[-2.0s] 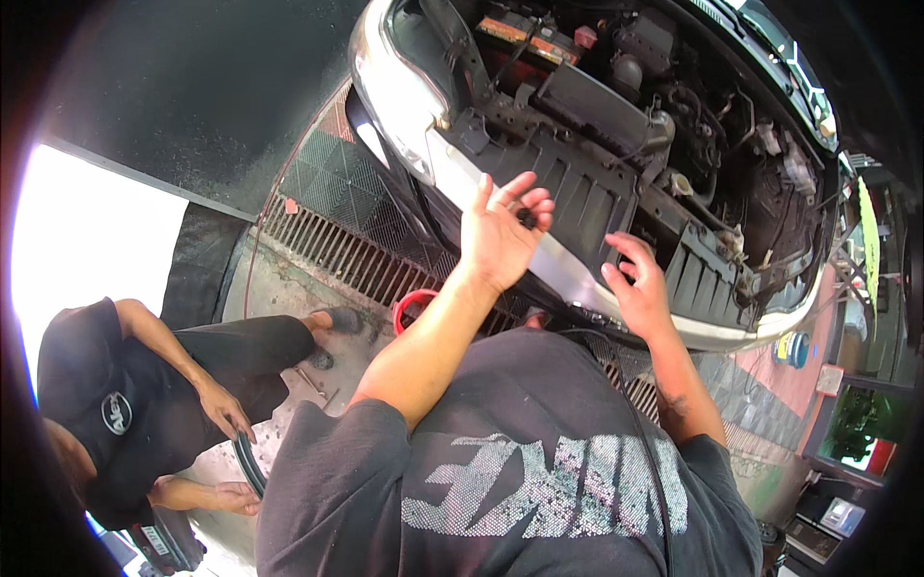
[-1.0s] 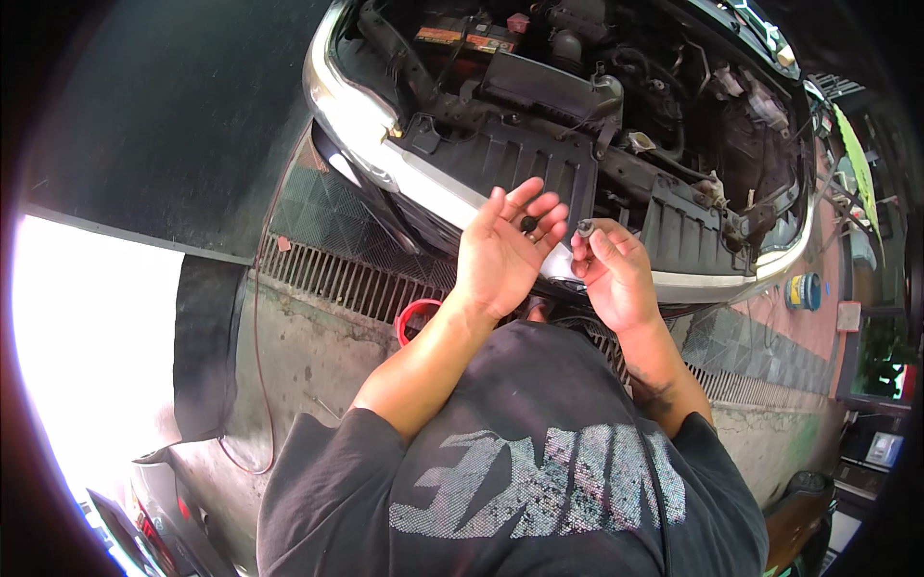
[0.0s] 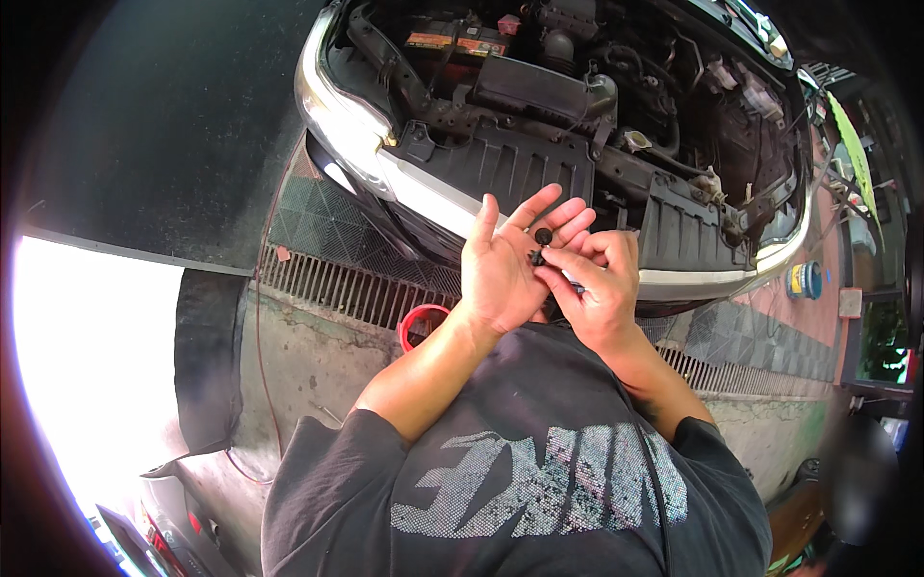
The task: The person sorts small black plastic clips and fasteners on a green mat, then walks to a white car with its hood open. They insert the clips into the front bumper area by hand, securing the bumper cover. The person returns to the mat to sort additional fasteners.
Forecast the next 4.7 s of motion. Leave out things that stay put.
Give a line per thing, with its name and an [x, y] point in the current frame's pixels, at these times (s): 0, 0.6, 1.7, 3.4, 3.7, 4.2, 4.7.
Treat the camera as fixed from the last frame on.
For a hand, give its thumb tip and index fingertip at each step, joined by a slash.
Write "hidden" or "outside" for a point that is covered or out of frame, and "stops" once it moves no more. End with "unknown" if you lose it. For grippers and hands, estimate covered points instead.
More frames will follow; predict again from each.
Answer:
black plastic push clip: [543, 237] [516, 297] hidden hidden hidden hidden hidden
black plastic push clip: [537, 258] [576, 286] [561, 320] hidden hidden hidden hidden
left hand: [483, 194]/[552, 188] [517, 240]/[549, 242] [548, 321]/[553, 314] [480, 134]/[470, 133] [478, 132]/[467, 131] [472, 133]/[459, 133] [463, 151]/[449, 141]
right hand: [549, 273]/[556, 251] [562, 272]/[565, 262] [567, 330]/[571, 316] [581, 151]/[575, 147] [573, 148]/[582, 139] [590, 229]/[605, 234] [573, 261]/[597, 253]

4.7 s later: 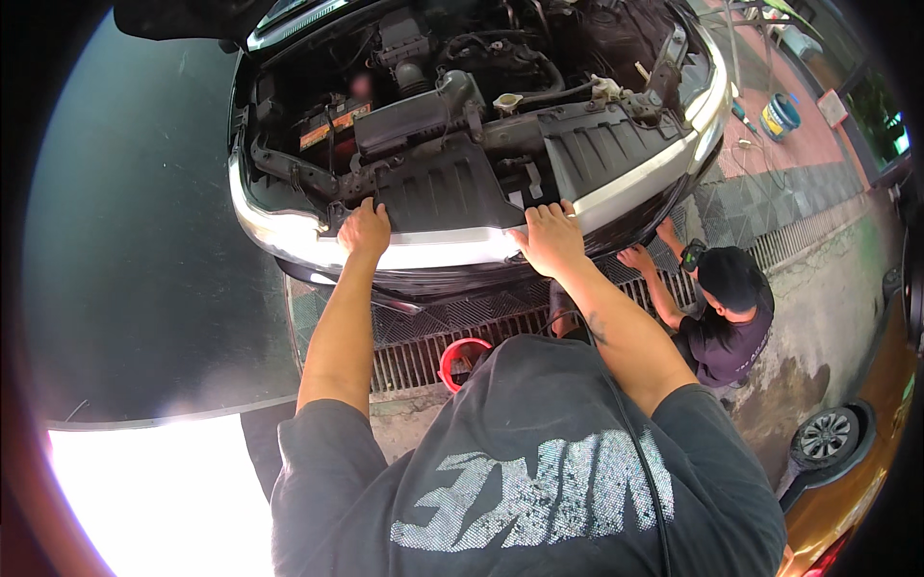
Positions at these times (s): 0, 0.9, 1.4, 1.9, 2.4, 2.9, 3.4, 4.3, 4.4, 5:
left hand: [382, 205]/[370, 204] [381, 213]/[367, 202] [375, 223]/[362, 222] [482, 436]/[485, 432] [467, 465]/[465, 463] [435, 497]/[433, 498] [506, 525]/[511, 512] outside outside outside
right hand: [514, 235]/[534, 216] [529, 249]/[540, 221] [642, 429]/[647, 429] [665, 455]/[670, 449] [636, 474]/[642, 467] [611, 524]/[612, 521] [635, 532]/[636, 524] outside outside outside

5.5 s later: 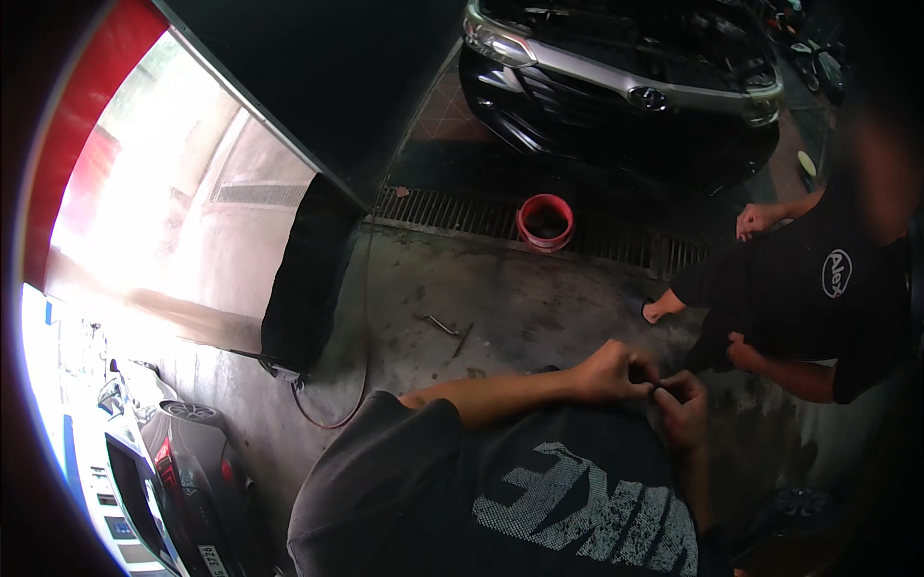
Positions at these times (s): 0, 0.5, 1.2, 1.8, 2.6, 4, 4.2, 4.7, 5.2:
left hand: [649, 389]/[652, 381] [497, 189]/[483, 162] [486, 345]/[482, 348] [746, 405]/[736, 403] [843, 316]/[834, 322] [869, 163]/[868, 163] [858, 139]/[857, 138] [811, 84]/[812, 87] [802, 44]/[804, 48]
right hand: [657, 393]/[663, 387] [615, 371]/[621, 363] [634, 392]/[639, 381] [743, 408]/[744, 407] [840, 326]/[840, 324] [873, 163]/[873, 161] [866, 148]/[865, 147] [845, 97]/[843, 97] [842, 78]/[842, 80]

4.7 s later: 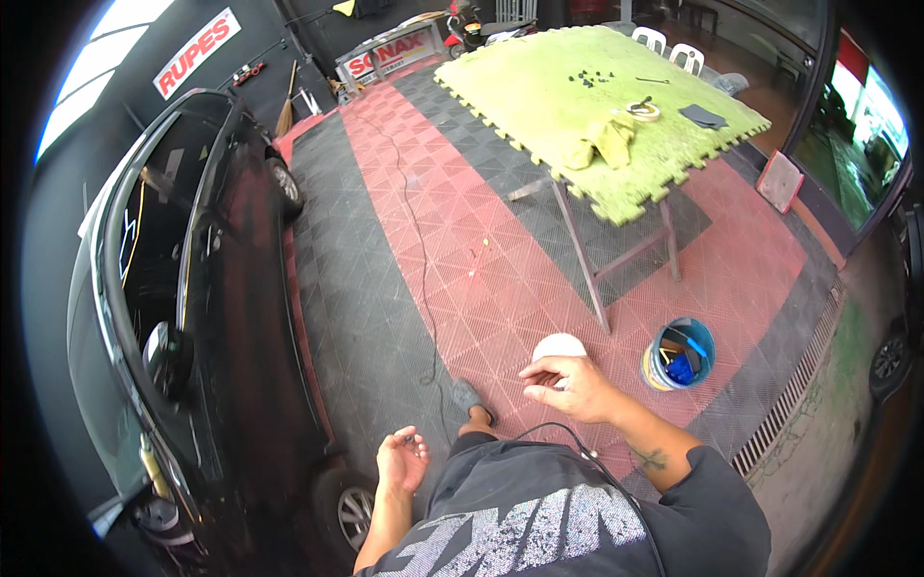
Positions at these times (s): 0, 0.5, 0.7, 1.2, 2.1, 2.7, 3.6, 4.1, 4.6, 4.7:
left hand: [398, 431]/[410, 427] [382, 174]/[388, 181] [419, 144]/[426, 149] [471, 78]/[474, 82] [584, 71]/[589, 67] stops
right hand: [529, 391]/[525, 376] [523, 187]/[530, 180] [557, 138]/[563, 132] [596, 72]/[599, 75] [610, 92]/[614, 93] [614, 96]/[617, 95] stops

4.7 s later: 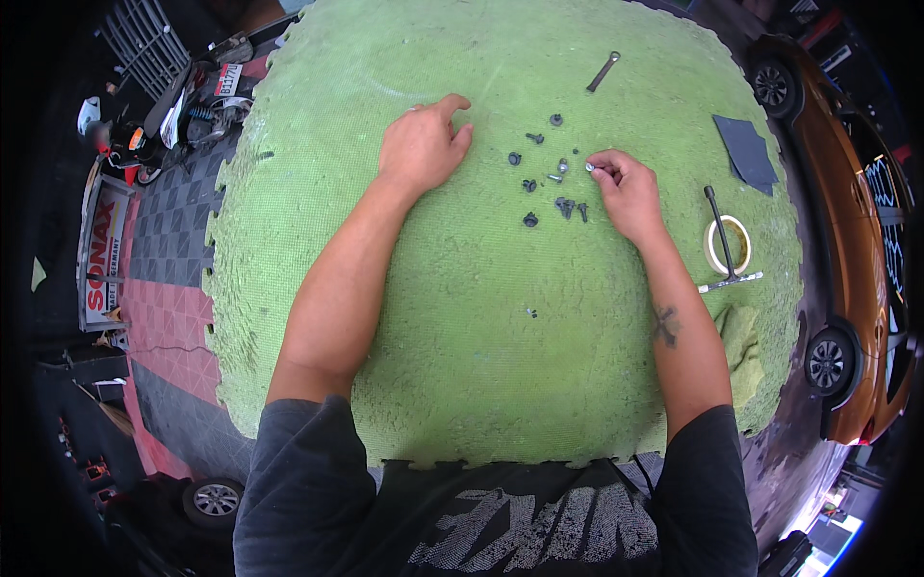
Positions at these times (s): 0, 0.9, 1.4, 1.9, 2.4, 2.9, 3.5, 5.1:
dark gray round-head fastener: [562, 166] [574, 174] [577, 176] [588, 173] [577, 194] [581, 204] [589, 209] [601, 233]
left hand: [466, 129]/[462, 108] [468, 128]/[464, 107] [469, 128]/[464, 107] [545, 163]/[546, 146] [572, 211]/[578, 189] [570, 216]/[576, 196] [579, 221]/[589, 199] [587, 243]/[590, 235]
right hand: [598, 172]/[593, 163] [578, 182]/[577, 168] [583, 185]/[582, 174] [590, 186]/[592, 175] [591, 206]/[594, 191] [589, 210]/[589, 200] [593, 212]/[591, 209] [609, 243]/[611, 238]

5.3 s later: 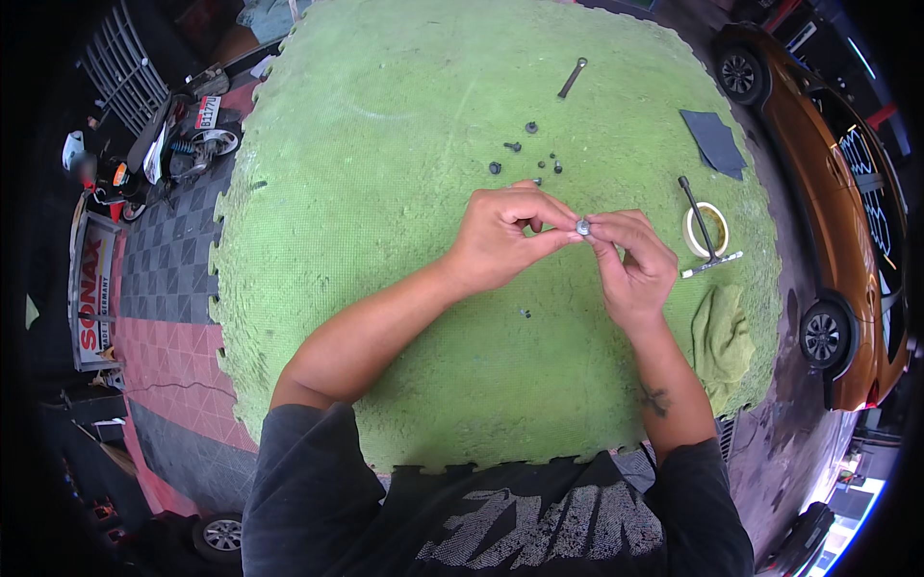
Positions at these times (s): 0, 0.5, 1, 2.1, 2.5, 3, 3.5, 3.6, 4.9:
dark gray round-head fastener: [583, 226] [583, 224] [585, 225] [679, 184] [641, 198] [598, 200] [597, 196] [593, 189] [546, 175]
black plastic push clip: [515, 219] [515, 219] [515, 219] [515, 219] [515, 219] [497, 171] [500, 150] stops
small silver bolt: hidden hidden hidden [654, 222] [622, 228] hidden hidden hidden hidden
left hand: [572, 237]/[573, 229] [574, 235]/[574, 222] [575, 236]/[576, 222] [475, 131]/[472, 128] [520, 186]/[514, 168] [492, 163]/[492, 156] [482, 155]/[490, 145] [480, 153]/[489, 143] [467, 153]/[482, 145]
right hand: [590, 234]/[591, 227] [589, 231]/[594, 224] [590, 234]/[599, 225] [681, 192]/[678, 174] [651, 187]/[642, 184] [579, 203]/[579, 198] [600, 204]/[588, 181] [599, 198]/[587, 175] [621, 319]/[627, 291]

